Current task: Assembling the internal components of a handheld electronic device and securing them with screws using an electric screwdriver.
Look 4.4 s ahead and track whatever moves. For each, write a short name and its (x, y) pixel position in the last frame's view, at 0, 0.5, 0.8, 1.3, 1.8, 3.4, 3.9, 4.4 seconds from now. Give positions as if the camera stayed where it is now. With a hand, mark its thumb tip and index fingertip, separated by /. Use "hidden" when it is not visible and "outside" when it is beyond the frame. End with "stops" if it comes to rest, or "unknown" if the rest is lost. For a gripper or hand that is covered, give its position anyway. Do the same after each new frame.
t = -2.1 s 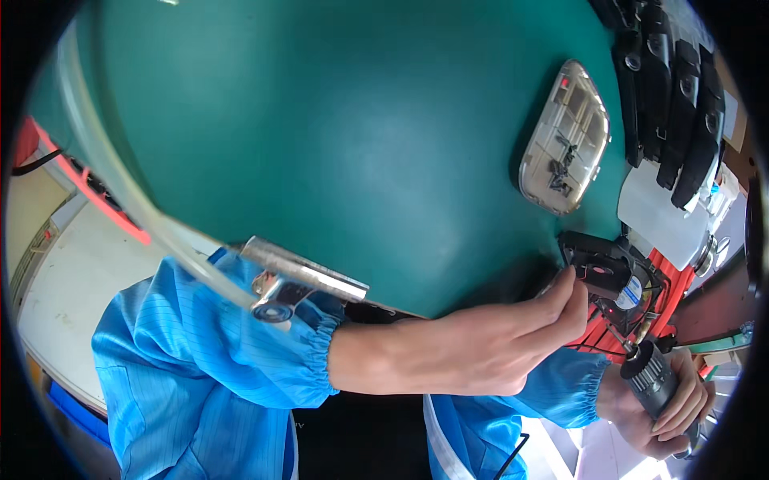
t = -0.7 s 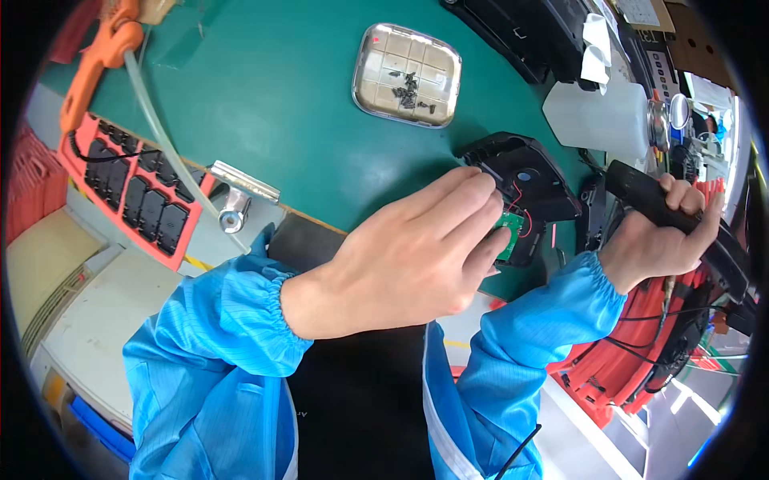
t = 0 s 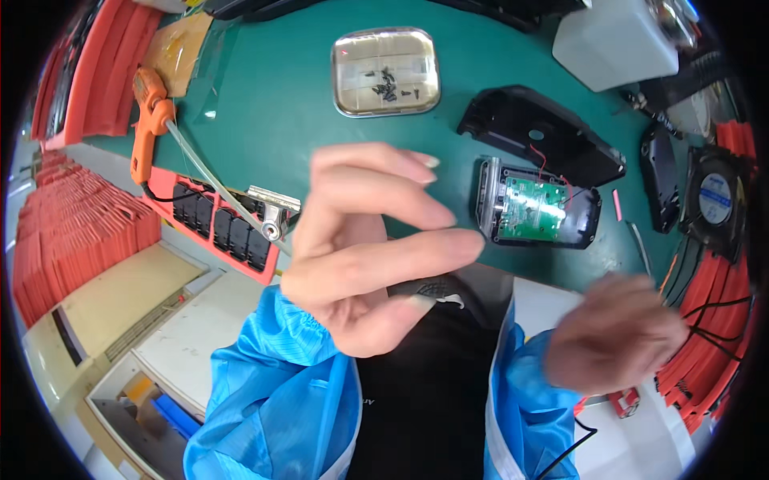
left hand: (432, 317)/(467, 246) (202, 310)/(245, 104) (152, 274)/(142, 136) (206, 163)/(247, 281) (214, 160)/(252, 292) (202, 161)/(256, 315) stops
right hand: (635, 334)/(645, 308) (365, 299)/(380, 215) (337, 328)/(374, 249) (316, 382)/(399, 357) (316, 390)/(410, 394) (395, 431)/(414, 444) (328, 390)/(385, 437) (327, 389)/(384, 434)

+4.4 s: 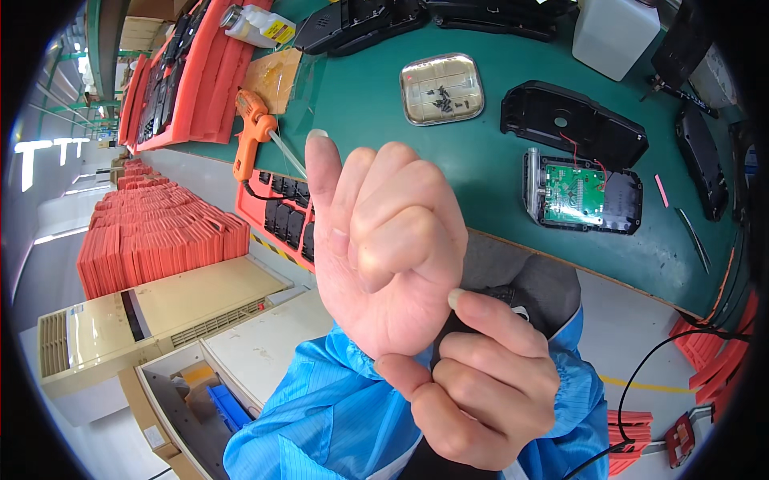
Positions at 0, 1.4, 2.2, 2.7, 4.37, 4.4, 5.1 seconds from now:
left hand: (317, 138)/(340, 244) (336, 142)/(354, 211) (328, 144)/(349, 210) (299, 205)/(291, 108) (289, 130)/(256, 40) (288, 135)/(265, 55) (291, 158)/(332, 231)
right hand: (384, 347)/(425, 387) (386, 316)/(424, 364) (389, 336)/(411, 371) (422, 327)/(492, 286) (463, 298)/(507, 247) (458, 294)/(504, 244) (433, 348)/(495, 218)

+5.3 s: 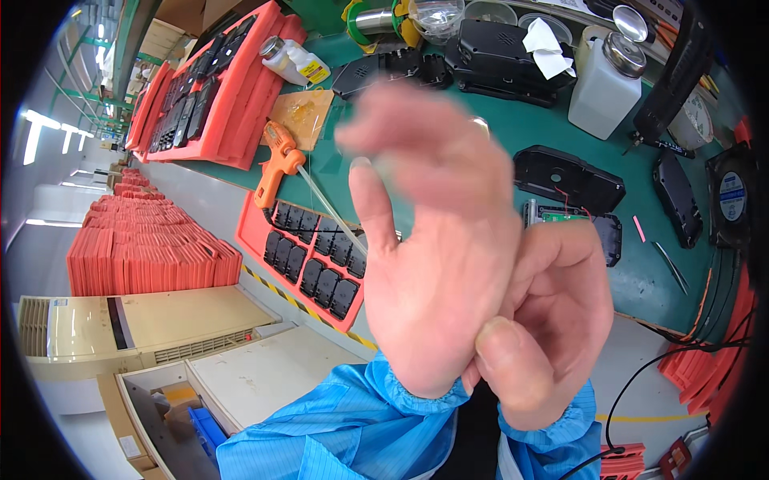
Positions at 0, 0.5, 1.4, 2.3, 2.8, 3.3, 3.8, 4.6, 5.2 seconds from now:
left hand: (353, 188)/(359, 159) (434, 233)/(475, 65) unknown
right hand: (486, 326)/(513, 255) (492, 313)/(505, 258) (474, 327)/(506, 268) (465, 323)/(498, 267) (457, 317)/(499, 271) (464, 316)/(499, 272) (455, 322)/(495, 274) (457, 319)/(495, 269) (455, 325)/(493, 271)

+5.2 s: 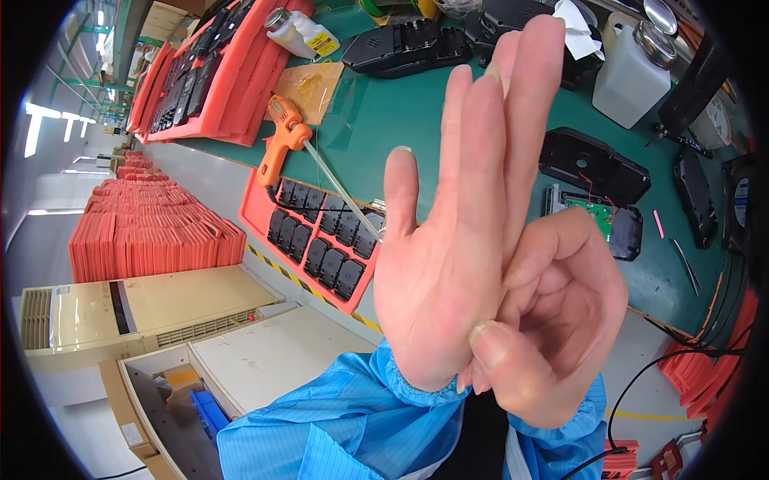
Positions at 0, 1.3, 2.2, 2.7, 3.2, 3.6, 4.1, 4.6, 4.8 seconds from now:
metal tweezers: (685, 265) (685, 265) (685, 265) (717, 273) (709, 274) (686, 294) (622, 333) (615, 328) (607, 330)
left hand: (410, 157)/(465, 62) (396, 144)/(449, 63) (410, 119)/(467, 48) (449, 123)/(530, 58) (477, 116)/(575, 65) (550, 132)/(594, 70) (534, 149)/(597, 74) (511, 148)/(582, 78) (520, 165)/(573, 76)
right hand: (482, 321)/(521, 261) (480, 320)/(519, 256) (663, 266)/(670, 257) (700, 283)/(702, 276) (684, 273)/(702, 269) (655, 325)/(663, 317) (573, 334)/(608, 306) (572, 319)/(605, 296) (571, 322)/(600, 296)

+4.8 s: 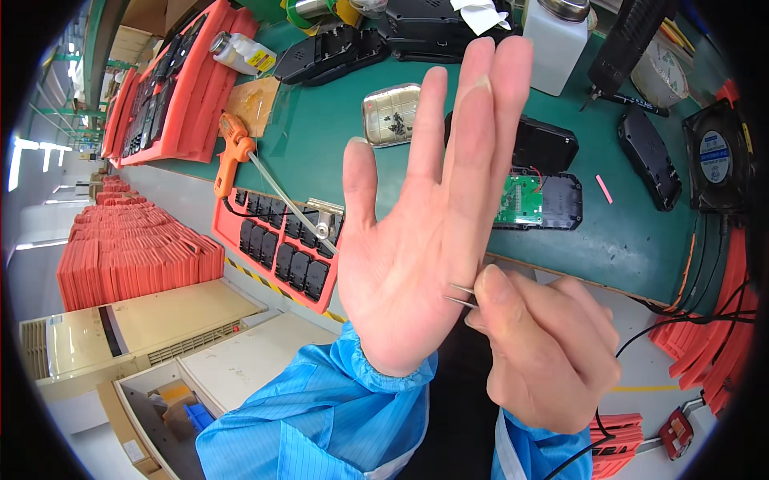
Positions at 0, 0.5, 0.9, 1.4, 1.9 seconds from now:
metal tweezers: (477, 299) (465, 299) (465, 304) (460, 302) (438, 336)
left hand: (386, 147)/(443, 50) (373, 154)/(436, 59) (366, 151)/(443, 57) (355, 133)/(425, 63) (350, 142)/(423, 69)
right hand: (490, 297)/(486, 265) (487, 303)/(476, 271) (486, 306)/(475, 273) (482, 302)/(470, 270) (475, 304)/(460, 273)

